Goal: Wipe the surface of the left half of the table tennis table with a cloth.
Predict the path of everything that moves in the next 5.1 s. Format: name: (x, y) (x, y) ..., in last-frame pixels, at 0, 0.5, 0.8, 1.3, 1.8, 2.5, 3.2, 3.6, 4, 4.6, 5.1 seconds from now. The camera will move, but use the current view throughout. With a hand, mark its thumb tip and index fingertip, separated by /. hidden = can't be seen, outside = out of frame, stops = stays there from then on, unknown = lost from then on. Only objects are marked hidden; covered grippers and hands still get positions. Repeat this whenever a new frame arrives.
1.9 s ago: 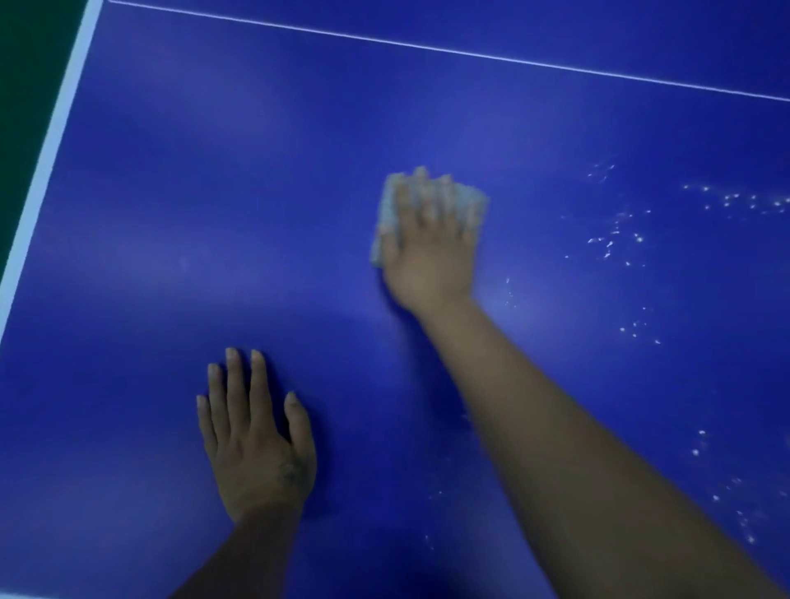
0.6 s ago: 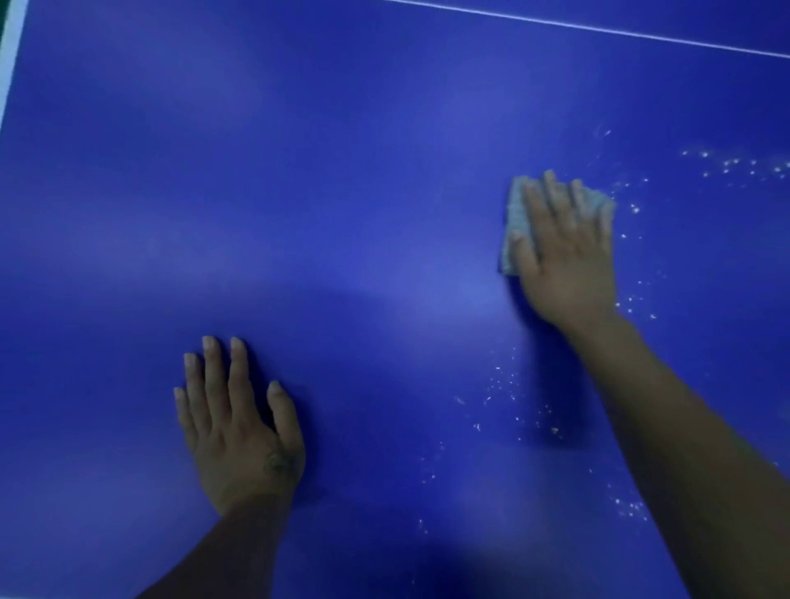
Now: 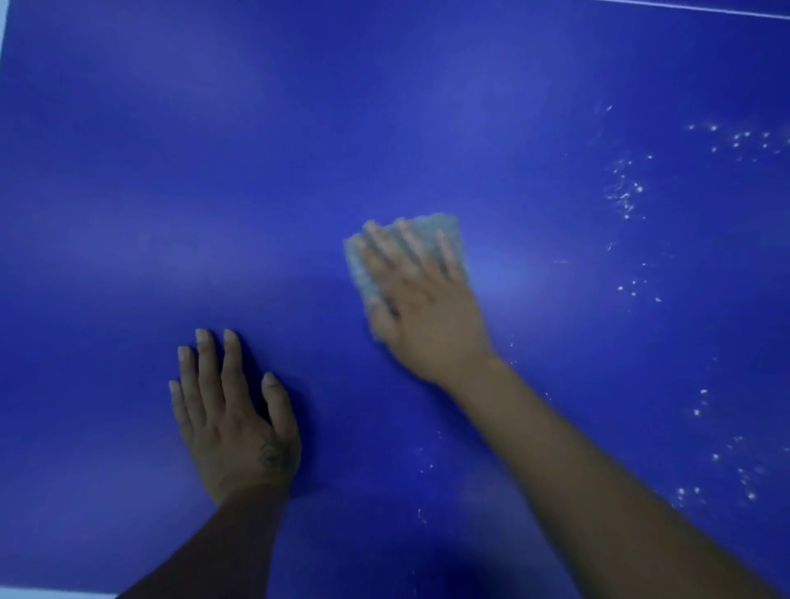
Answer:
light blue folded cloth: (409, 267) (388, 293) (481, 315) (356, 344) (539, 343) (545, 361) (588, 392) (400, 462) (573, 412) (551, 517) (454, 478)
left hand: (259, 377)/(214, 339) (258, 377)/(214, 338) (257, 375)/(214, 338) (252, 377)/(214, 341) (249, 379)/(211, 343) (249, 377)/(219, 339) (292, 479)/(268, 429) (288, 476)/(269, 429) (289, 475)/(269, 430) (288, 475)/(266, 431) (293, 480)/(266, 432)
right hand: (383, 291)/(370, 240) (350, 308)/(355, 247) (447, 321)/(452, 269) (313, 356)/(323, 298) (499, 337)/(532, 293) (503, 360)/(527, 312) (542, 391)/(571, 341) (354, 475)/(364, 414) (532, 416)/(551, 361) (508, 527)/(511, 468) (411, 491)/(417, 433)

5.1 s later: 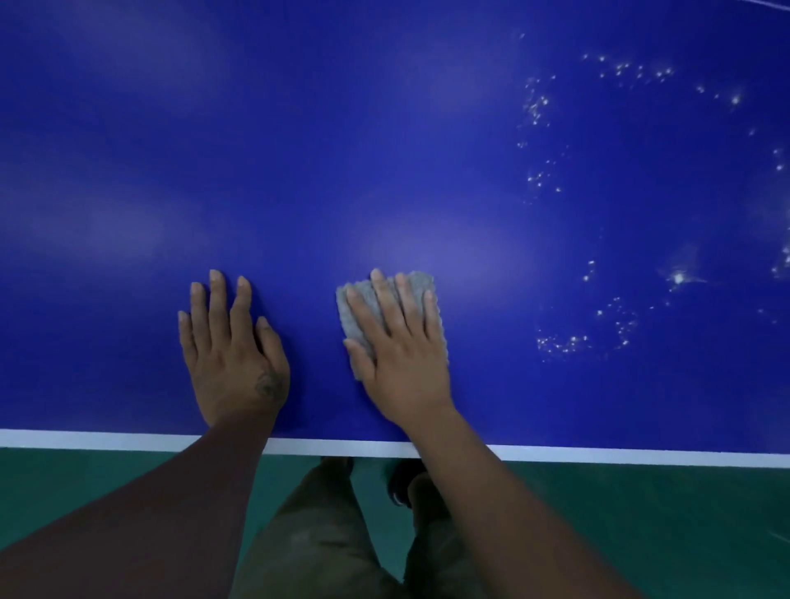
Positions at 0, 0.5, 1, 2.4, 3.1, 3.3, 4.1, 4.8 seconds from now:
light blue folded cloth: (393, 324) (488, 293) (576, 322) (439, 121) (463, 93) (473, 75) (467, 25) outside
left hand: (253, 320)/(228, 281) (256, 320)/(231, 282) (362, 240)/(325, 208) (346, 237)/(296, 214) (402, 166)/(367, 127) (403, 167)/(367, 128) (403, 176)/(366, 136) (404, 178)/(368, 134)
right hand: (356, 335)/(361, 286) (446, 297)/(463, 252) (544, 332)/(545, 289) (410, 132)/(405, 89) (425, 93)/(436, 45) (440, 76)/(450, 35) (434, 21)/outside outside

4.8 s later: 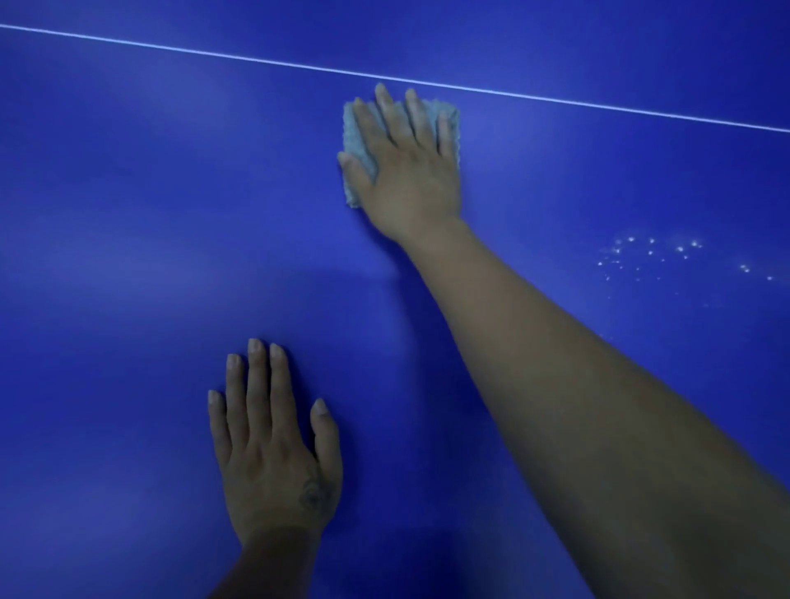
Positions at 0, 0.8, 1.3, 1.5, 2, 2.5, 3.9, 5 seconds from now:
light blue folded cloth: (401, 152) (468, 205) (601, 238) (484, 256) (615, 267) (548, 344) (589, 505) (578, 549)
left hand: (311, 405)/(261, 353) (312, 405)/(264, 353) (310, 405)/(261, 356) (310, 404)/(263, 355) (307, 406)/(262, 357) (291, 405)/(259, 359) (357, 591)/(317, 540) outside/(317, 546)
right hand: (350, 153)/(366, 100) (418, 201)/(442, 150) (562, 224)/(605, 188) (437, 249)/(469, 200) (568, 256)/(607, 212) (505, 354)/(511, 296) (542, 523)/(543, 459) (527, 556)/(548, 489)

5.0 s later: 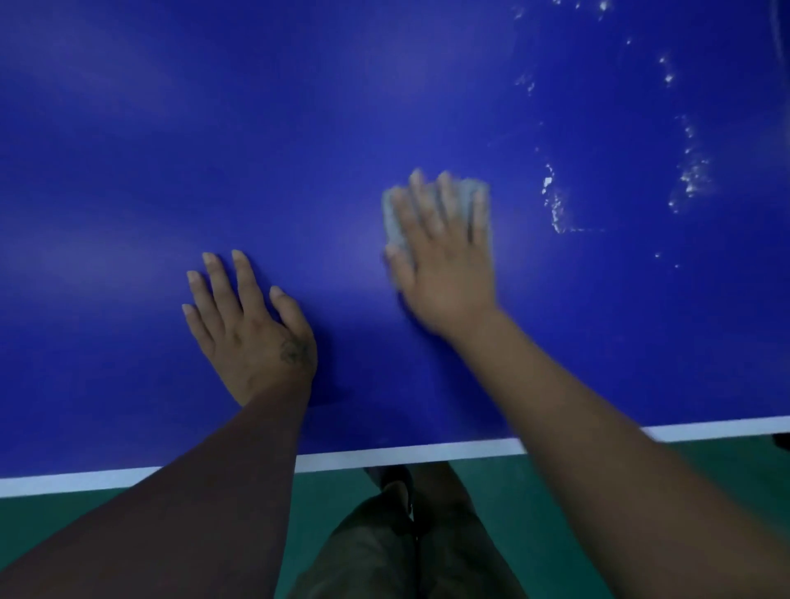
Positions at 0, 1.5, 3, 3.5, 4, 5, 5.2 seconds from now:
light blue folded cloth: (438, 231) (469, 185) (505, 6) outside outside outside (594, 55)
left hand: (266, 292)/(223, 257) (272, 290)/(225, 255) (384, 90)/(334, 66) (384, 93)/(335, 68) (386, 91)/(335, 68) (427, 105)/(376, 76) (426, 106)/(376, 77)
right hand: (397, 241)/(409, 190) (432, 186)/(449, 139) (472, 17)/outside outside outside outside (557, 61)/(570, 19)

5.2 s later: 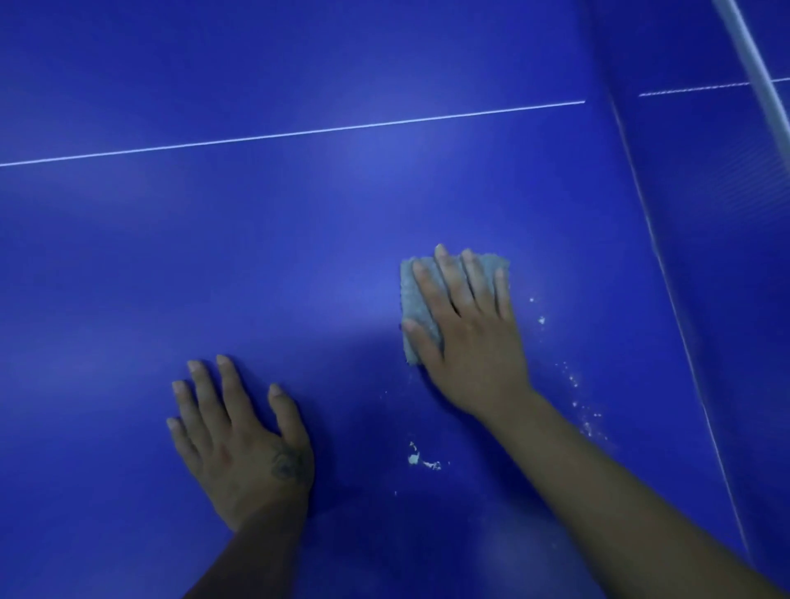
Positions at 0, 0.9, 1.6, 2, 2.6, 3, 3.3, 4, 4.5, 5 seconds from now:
light blue folded cloth: (456, 308) (567, 285) (600, 342) (519, 217) (572, 212) (615, 371) (577, 282) (614, 349) (534, 193) (622, 302)
right hand: (414, 319)/(427, 267) (525, 287)/(545, 241) (555, 349)/(583, 299) (475, 218)/(503, 174) (528, 221)/(545, 171) (568, 375)/(596, 321) (533, 293)/(546, 240) (573, 355)/(600, 300) (503, 208)/(511, 158) (589, 307)/(605, 257)

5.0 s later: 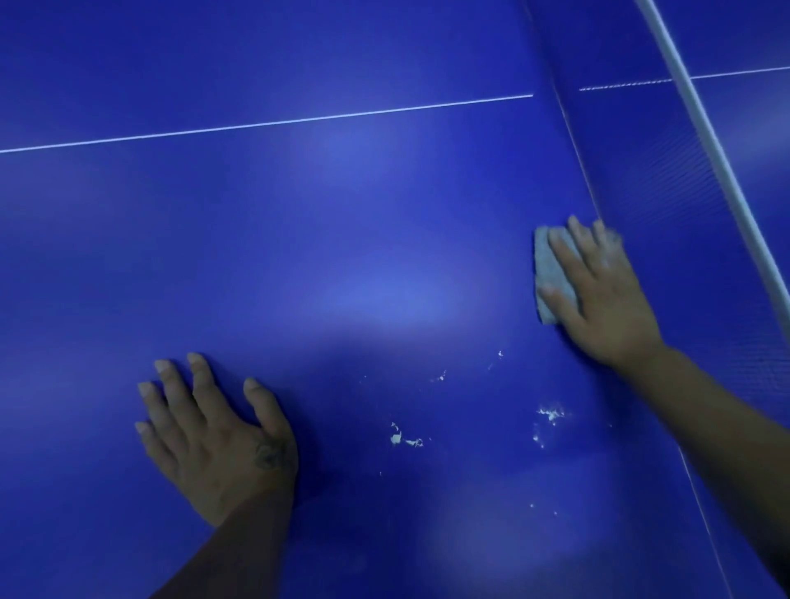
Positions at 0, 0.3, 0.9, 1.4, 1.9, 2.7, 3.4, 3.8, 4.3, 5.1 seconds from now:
light blue folded cloth: (578, 274) (594, 358) (460, 398) (389, 433) (499, 247) (571, 237) (556, 284) (489, 447) (561, 240) (622, 385)
left hand: (244, 388)/(179, 367) (242, 388)/(179, 366) (237, 404)/(181, 377) (268, 539)/(221, 496) (266, 540)/(222, 498) (297, 574)/(245, 545) (297, 573)/(243, 542) (297, 573)/(243, 543) (294, 575)/(241, 547) (295, 576)/(241, 550)
right hand: (550, 280)/(561, 235) (556, 359)/(582, 314) (419, 407)/(449, 348) (348, 457)/(359, 387) (463, 260)/(478, 211) (538, 249)/(547, 202) (524, 287)/(543, 242) (451, 470)/(453, 403) (528, 250)/(540, 204) (592, 395)/(605, 341)

